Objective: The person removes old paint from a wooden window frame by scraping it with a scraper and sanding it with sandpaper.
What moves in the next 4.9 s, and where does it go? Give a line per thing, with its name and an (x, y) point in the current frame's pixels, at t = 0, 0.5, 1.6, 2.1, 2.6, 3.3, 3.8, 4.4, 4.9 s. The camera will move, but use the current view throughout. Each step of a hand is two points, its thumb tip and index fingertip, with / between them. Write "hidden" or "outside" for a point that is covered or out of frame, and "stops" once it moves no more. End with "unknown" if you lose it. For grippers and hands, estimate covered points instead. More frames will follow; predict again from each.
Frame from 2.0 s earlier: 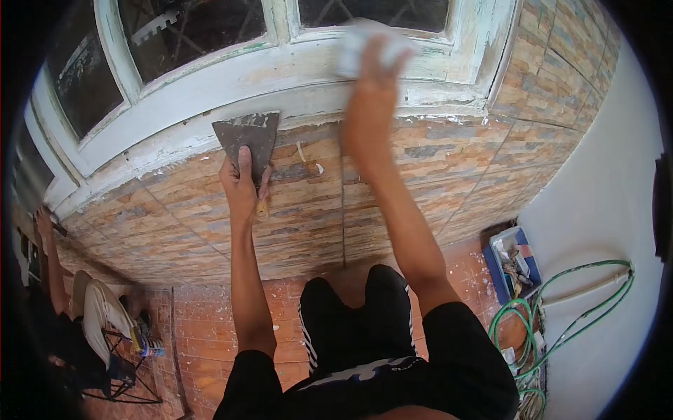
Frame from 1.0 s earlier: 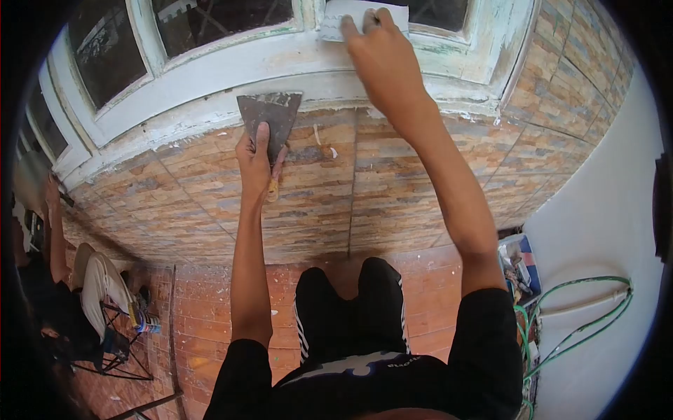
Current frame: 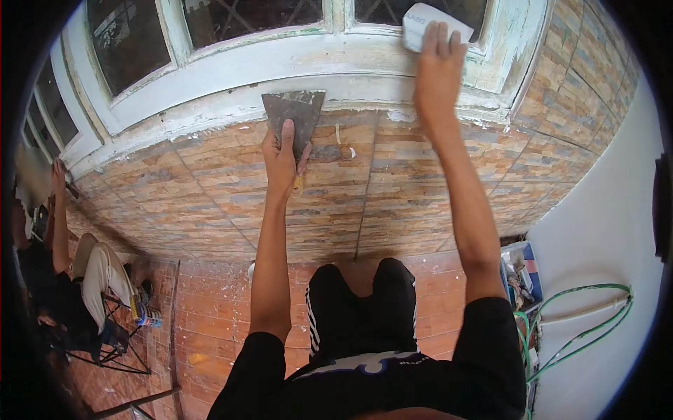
metal paint scraper: (293, 118) (293, 120) (292, 118) (317, 26) (321, 37) (322, 45) (323, 61) (310, 79) (315, 53)
white sandpaper sheet: (436, 30) (432, 31) (352, 98) (383, 115) (383, 116) (385, 115) stops
left hand: (288, 120)/(298, 126) (286, 123)/(298, 128) (287, 121)/(298, 127) (326, 48)/(311, 46) (335, 56)/(316, 57) (334, 66)/(312, 62) (332, 77)/(312, 74) (320, 91)/(308, 87) (324, 69)/(306, 68)
right hand: (410, 54)/(419, 26) (422, 51)/(435, 24) (373, 121)/(360, 90) (359, 133)/(379, 106) (355, 135)/(378, 107) (359, 131)/(378, 106) (359, 130)/(378, 106) (366, 127)/(378, 107) (369, 127)/(379, 106)

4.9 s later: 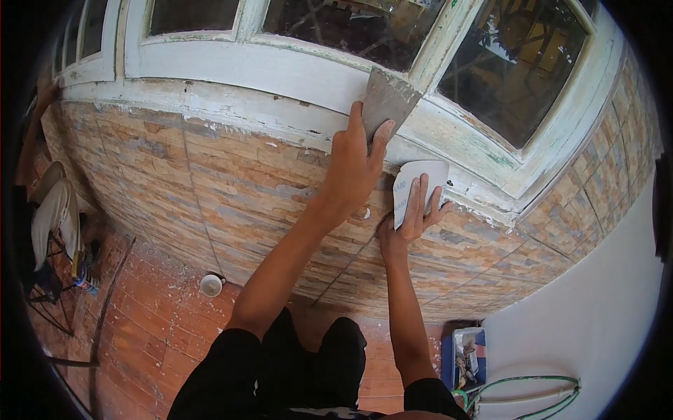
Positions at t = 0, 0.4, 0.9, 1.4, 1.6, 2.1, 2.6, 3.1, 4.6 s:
metal paint scraper: (387, 103) (385, 101) (386, 99) (386, 96) (385, 104) (385, 105) (385, 107) (386, 116) (321, 146)
left hand: (392, 126)/(368, 113) (390, 125)/(366, 113) (389, 122)/(368, 107) (390, 118)/(369, 105) (392, 126)/(370, 111) (391, 126)/(371, 110) (391, 126)/(371, 111) (392, 133)/(374, 122) (319, 156)/(320, 154)
right hand: (395, 194)/(416, 180) (391, 196)/(415, 181) (384, 195)/(414, 179) (384, 193)/(414, 179) (383, 194)/(414, 179) (393, 197)/(415, 180) (384, 194)/(413, 180) (378, 196)/(413, 179) (391, 192)/(413, 178)

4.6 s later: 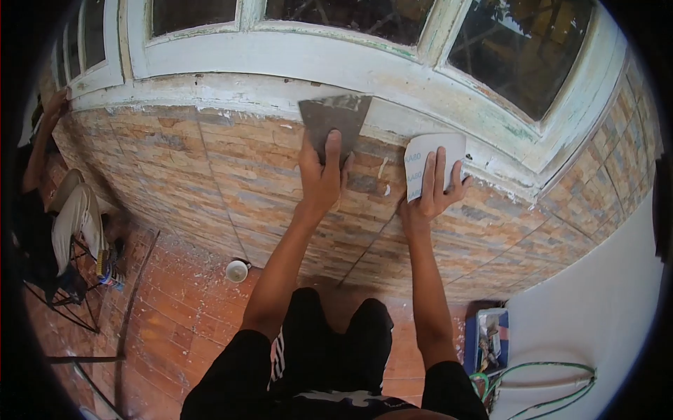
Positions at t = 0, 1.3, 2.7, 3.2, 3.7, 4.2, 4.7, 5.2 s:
metal paint scraper: (334, 124) (296, 149) (333, 152) (333, 153) (333, 154) (308, 153) stops
white sandpaper sheet: (434, 163) (329, 43) (542, 160) (522, 160) (519, 146) (438, 96) (493, 129) (422, 108)
left hand: (333, 133)/(335, 132) (294, 153)/(303, 160) (326, 156)/(329, 161) (332, 158)/(333, 167) (330, 155)/(335, 164) (303, 155)/(307, 161) (304, 157)/(310, 161) (304, 161)/(311, 164)
right hand: (410, 167)/(431, 152) (327, 72)/(317, 35) (503, 161)/(520, 134) (509, 176)/(526, 152) (502, 164)/(525, 135) (443, 125)/(450, 85) (456, 140)/(472, 109) (410, 132)/(425, 107)

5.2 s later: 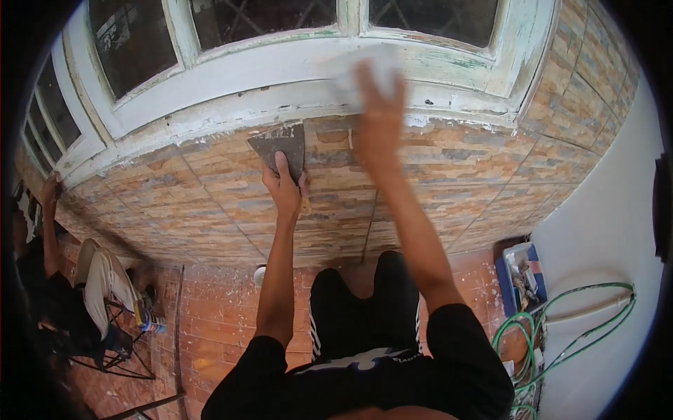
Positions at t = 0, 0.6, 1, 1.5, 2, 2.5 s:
white sandpaper sheet: (366, 73) (385, 82) (404, 80) (425, 89) (334, 74) (451, 73)
right hand: (363, 99)/(369, 72) (394, 109)/(383, 74) (386, 106)/(391, 71) (384, 101)/(389, 73) (373, 90)/(377, 63) (440, 89)/(434, 55)

